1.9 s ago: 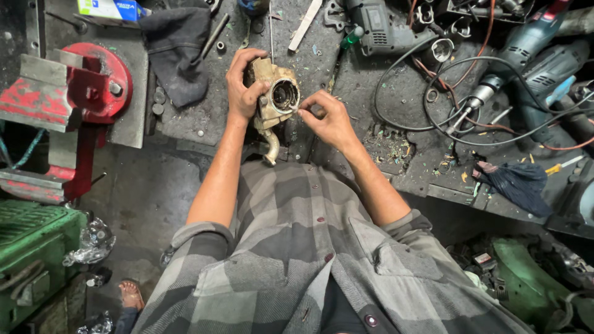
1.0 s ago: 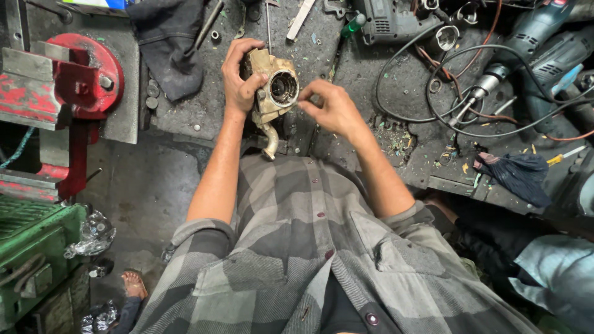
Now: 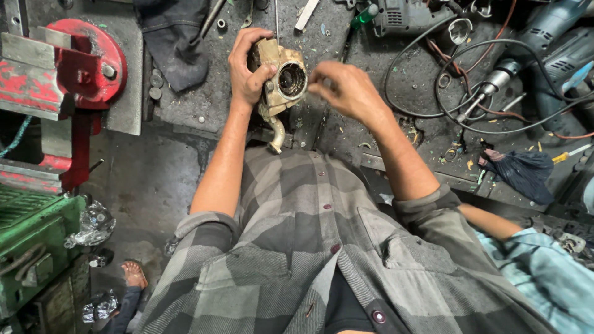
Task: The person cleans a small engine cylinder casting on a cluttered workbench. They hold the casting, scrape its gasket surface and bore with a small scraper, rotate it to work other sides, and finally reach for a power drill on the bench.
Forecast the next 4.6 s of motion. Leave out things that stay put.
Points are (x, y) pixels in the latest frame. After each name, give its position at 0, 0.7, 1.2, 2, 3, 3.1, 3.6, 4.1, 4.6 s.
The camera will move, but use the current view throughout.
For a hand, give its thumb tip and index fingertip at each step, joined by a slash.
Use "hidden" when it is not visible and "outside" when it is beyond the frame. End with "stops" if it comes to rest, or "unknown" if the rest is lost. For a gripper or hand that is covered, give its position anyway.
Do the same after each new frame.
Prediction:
small scraper blade: (307, 86) (308, 72) (308, 62) (290, 68) (299, 63) (311, 55) (318, 49) (282, 84) (289, 66)
right hand: (311, 94)/(318, 84) (333, 40)/(343, 30) (315, 61)/(316, 53) (295, 69)/(301, 52) (305, 63)/(306, 56) (314, 54)/(315, 49) (322, 57)/(325, 44) (288, 90)/(292, 82) (292, 78)/(294, 71)

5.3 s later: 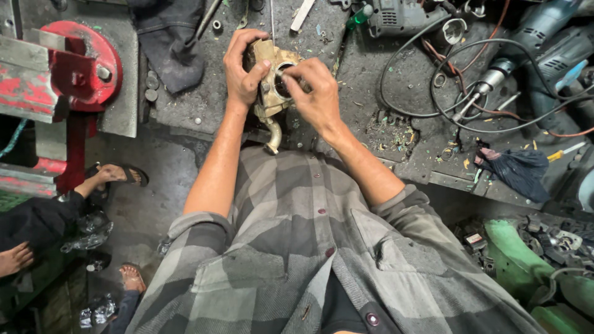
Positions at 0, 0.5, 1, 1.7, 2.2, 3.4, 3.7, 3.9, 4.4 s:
small scraper blade: (280, 73) (277, 79) (282, 69) (288, 66) (290, 67) (279, 74) (284, 68) (274, 86) (280, 70)

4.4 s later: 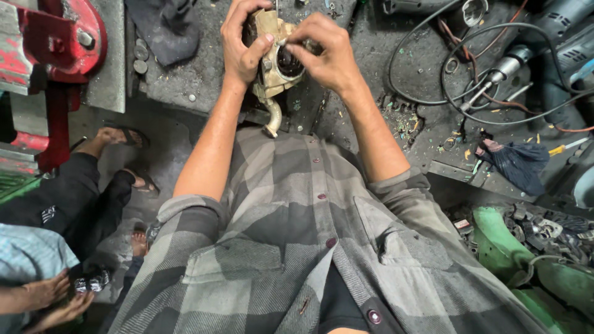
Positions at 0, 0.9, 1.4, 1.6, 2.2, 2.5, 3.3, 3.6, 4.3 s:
engine cylinder casting: (277, 58) (274, 58) (277, 58) (277, 58) (277, 57) (275, 58) (276, 64) (273, 64) (269, 69)
small scraper blade: (283, 45) (282, 74) (289, 53) (280, 62) (281, 56) (283, 74) (292, 79) (292, 80) (331, 49)
left hand: (271, 38)/(265, 7) (272, 38)/(265, 7) (271, 36)/(265, 4) (271, 36)/(265, 6) (271, 35)/(265, 5) (270, 36)/(264, 5) (258, 47)/(245, 22) (257, 46)/(244, 21) (255, 50)/(240, 21)
right hand: (287, 56)/(291, 46) (290, 74)/(294, 67) (299, 60)/(298, 41) (291, 68)/(290, 58) (294, 65)/(289, 56) (294, 66)/(292, 56) (301, 78)/(305, 74) (301, 80)/(304, 77) (333, 56)/(337, 52)

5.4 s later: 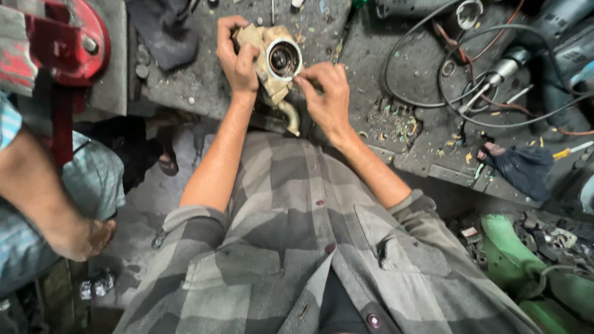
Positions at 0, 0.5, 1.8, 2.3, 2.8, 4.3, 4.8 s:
small scraper blade: (293, 76) (297, 63) (300, 57) (301, 60) (304, 54) hidden hidden
right hand: (300, 73)/(305, 71) (305, 67)/(310, 62) (305, 58)/(308, 50) (306, 62)/(310, 54) (307, 55)/(310, 49) (308, 58)/(308, 56) (301, 55)/(303, 53)

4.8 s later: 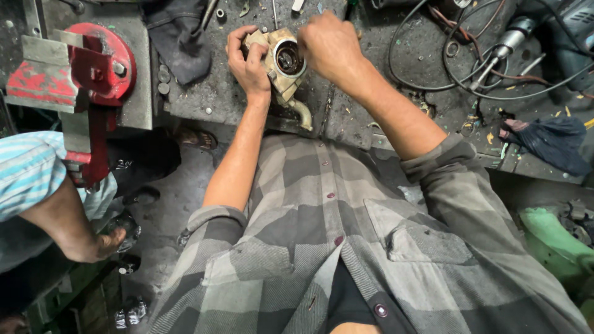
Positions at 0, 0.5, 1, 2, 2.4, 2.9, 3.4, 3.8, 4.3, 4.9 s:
engine cylinder casting: (281, 66) (278, 63) (276, 59) (283, 65) (283, 66) (283, 59) (278, 46) (309, 76) (352, 97) (354, 98)
small scraper blade: hidden hidden hidden hidden hidden (335, 51) (352, 69) (359, 57) (366, 70) (376, 88)
left hand: (258, 45)/(253, 30) (261, 47)/(254, 31) (257, 40)/(252, 28) (249, 39)/(255, 33) (246, 84)/(237, 71) (311, 117)/(274, 104) (276, 84)/(289, 78) (310, 109)/(289, 89) (339, 128)/(322, 90) (340, 128)/(321, 96)
right hand: (305, 52)/(307, 49) (300, 70)/(304, 63) (299, 62)/(306, 56) (316, 49)/(310, 45) (309, 44)/(302, 40) (339, 60)/(345, 27) (358, 81)/(346, 67) (371, 60)/(365, 60) (382, 106)/(386, 94) (367, 116)/(372, 110)

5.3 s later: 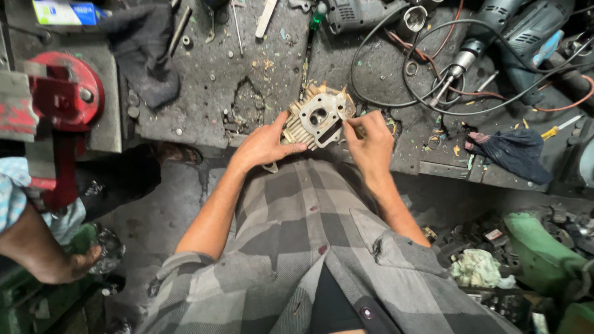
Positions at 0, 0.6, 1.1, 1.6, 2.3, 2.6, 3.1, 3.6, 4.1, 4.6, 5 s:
engine cylinder casting: (317, 119) (321, 111) (303, 109) (303, 109) (303, 109) (303, 109) (303, 109) (303, 109) (303, 109) (298, 111) (289, 101)
brown-handled pointed tool: hidden hidden hidden hidden (210, 104) (215, 100) (220, 89) (224, 78) (237, 88) (255, 76) (264, 28)
left hand: (305, 149)/(287, 113) (308, 140)/(290, 109) (253, 124)/(243, 112) (220, 140)/(213, 128) (227, 129)/(224, 116) (230, 126)/(233, 113) (223, 119)/(215, 103) (231, 117)/(226, 103) (249, 114)/(239, 100) (257, 102)/(256, 92) (259, 45)/(257, 28)
right hand: (336, 130)/(343, 131) (383, 84)/(398, 63) (282, 29)/(278, 2) (176, 100)/(160, 88) (184, 87)/(181, 88) (196, 84)/(192, 83) (221, 65)/(204, 61) (220, 48)/(205, 41) (246, 75)/(240, 57) (301, 99)/(305, 83) (366, 105)/(408, 91)

